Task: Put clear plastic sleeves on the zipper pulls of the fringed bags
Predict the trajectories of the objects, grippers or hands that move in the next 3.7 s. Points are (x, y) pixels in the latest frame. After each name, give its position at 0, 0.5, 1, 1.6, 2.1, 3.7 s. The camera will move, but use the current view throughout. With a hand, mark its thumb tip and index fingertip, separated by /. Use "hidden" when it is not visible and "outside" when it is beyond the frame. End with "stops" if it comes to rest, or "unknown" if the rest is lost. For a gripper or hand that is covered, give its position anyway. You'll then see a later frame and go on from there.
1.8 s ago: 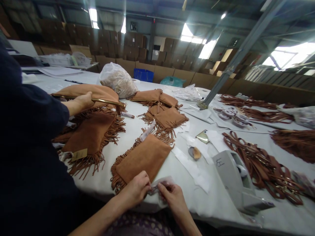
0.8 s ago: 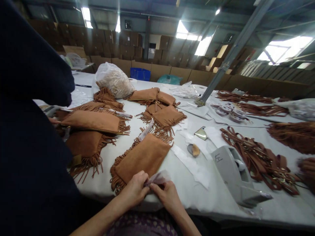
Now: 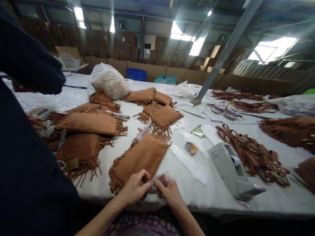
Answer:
clear plastic sleeve: (158, 181) (160, 181) (159, 178) (160, 178) (163, 181) (165, 178)
left hand: (151, 184)/(152, 182) (153, 184)/(153, 181) (152, 182)/(152, 186) (153, 193)/(158, 187) (155, 185)/(155, 188) (161, 184)/(157, 187)
right hand: (154, 179)/(153, 184) (159, 183)/(155, 181) (155, 181)/(154, 187) (155, 178)/(154, 184) (156, 179)/(155, 183) (158, 180)/(157, 189)

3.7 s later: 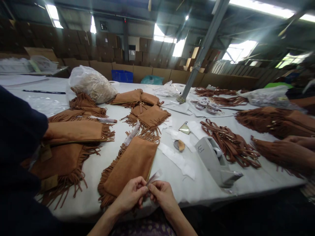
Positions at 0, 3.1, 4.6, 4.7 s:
right hand: (146, 183)/(146, 191) (206, 172)/(208, 179) (145, 181)/(151, 187) (145, 181)/(150, 187)

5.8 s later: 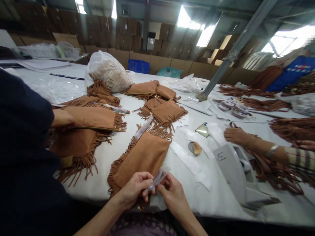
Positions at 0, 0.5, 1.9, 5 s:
long clear plastic sleeve: (144, 128) (144, 128) (144, 128) (153, 120)
left hand: (155, 179)/(154, 183) (157, 182)/(154, 185) (151, 203)/(159, 190) (154, 123)/(151, 122)
right hand: (156, 183)/(157, 179) (158, 180)/(156, 176) (160, 184)/(160, 186) unknown

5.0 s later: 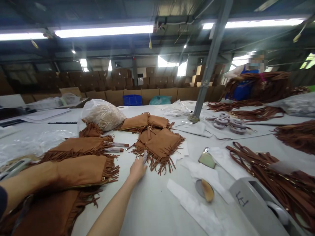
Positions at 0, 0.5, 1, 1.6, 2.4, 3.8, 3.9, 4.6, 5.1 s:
brown fringed suede bag: (161, 144) (161, 155) (155, 193) (154, 212) (153, 211) (154, 213) stops
long clear plastic sleeve: (144, 161) (131, 201) outside outside outside outside outside outside outside
left hand: (146, 162)/(143, 160) (139, 172)/(137, 181) outside outside outside outside outside outside outside

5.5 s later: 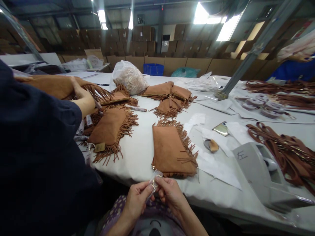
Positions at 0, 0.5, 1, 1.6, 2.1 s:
left hand: (153, 184)/(156, 183) (153, 183)/(155, 180) (152, 194)/(159, 188) (150, 185)/(152, 185) (154, 183)/(153, 190)
right hand: (155, 175)/(157, 187) (156, 173)/(157, 185) (153, 174)/(158, 185) (155, 173)/(158, 183) (159, 168)/(157, 184)

